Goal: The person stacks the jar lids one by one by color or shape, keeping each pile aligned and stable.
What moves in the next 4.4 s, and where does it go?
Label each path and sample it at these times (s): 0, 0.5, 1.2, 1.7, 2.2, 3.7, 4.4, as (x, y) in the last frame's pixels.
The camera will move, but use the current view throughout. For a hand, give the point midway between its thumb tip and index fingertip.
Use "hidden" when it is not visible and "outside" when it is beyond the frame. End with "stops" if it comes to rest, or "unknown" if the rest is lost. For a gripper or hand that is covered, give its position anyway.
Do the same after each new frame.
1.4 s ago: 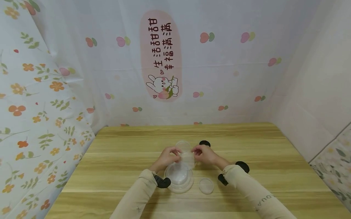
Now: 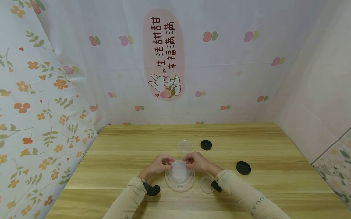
left hand: (175, 166) (175, 166) (177, 157) (178, 147) stops
right hand: (187, 164) (187, 166) (191, 155) (194, 146) stops

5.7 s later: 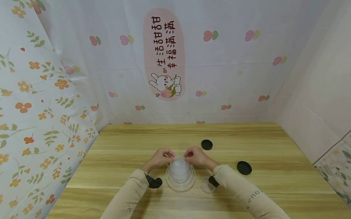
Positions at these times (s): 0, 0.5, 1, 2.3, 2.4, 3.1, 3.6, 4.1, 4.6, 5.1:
small clear plastic lid: (207, 185) (207, 185) (207, 185) (207, 185) (207, 185) (207, 185) (207, 185) (208, 184) (209, 180) (210, 176)
left hand: (175, 160) (176, 163) (176, 164) (180, 157) (182, 156) (206, 159) (211, 168) (210, 175) (208, 176) (208, 173)
right hand: (187, 159) (186, 163) (186, 163) (197, 161) (200, 162) (212, 173) (216, 178) (215, 179) (216, 177) (214, 172)

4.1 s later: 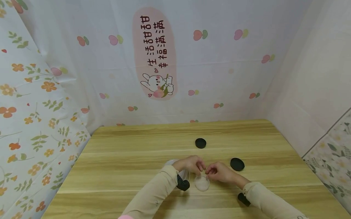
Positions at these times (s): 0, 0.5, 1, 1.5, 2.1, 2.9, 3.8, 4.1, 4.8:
small clear plastic lid: (202, 182) (203, 179) (204, 175) (201, 169) (199, 161) (197, 159) (184, 157) (179, 160) (173, 166)
left hand: (204, 173) (202, 174) (202, 171) (200, 165) (197, 160) (196, 155) (182, 153) (177, 156) (171, 163)
right hand: (209, 177) (209, 175) (208, 170) (206, 164) (204, 158) (203, 155) (190, 153) (185, 155) (178, 163)

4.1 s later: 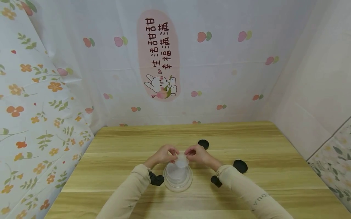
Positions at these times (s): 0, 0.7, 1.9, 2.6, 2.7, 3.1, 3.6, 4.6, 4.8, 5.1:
small clear plastic lid: (182, 161) (176, 167) stops
left hand: (180, 157) (174, 164) (175, 162) (187, 154) (190, 153) (200, 149) (201, 148) stops
right hand: (188, 156) (181, 163) (184, 162) (198, 159) (201, 158) (211, 151) (211, 145) (211, 143) (211, 145) (211, 148)

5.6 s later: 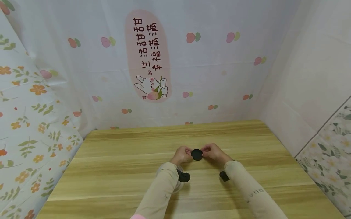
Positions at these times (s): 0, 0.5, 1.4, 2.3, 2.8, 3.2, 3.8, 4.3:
small black jar lid: (197, 155) (198, 157) (200, 155) (221, 159) (229, 162) (232, 163) stops
left hand: (194, 156) (195, 158) (197, 154) (218, 159) (226, 163) (229, 165) stops
right hand: (204, 154) (204, 156) (206, 152) (226, 155) (234, 158) stops

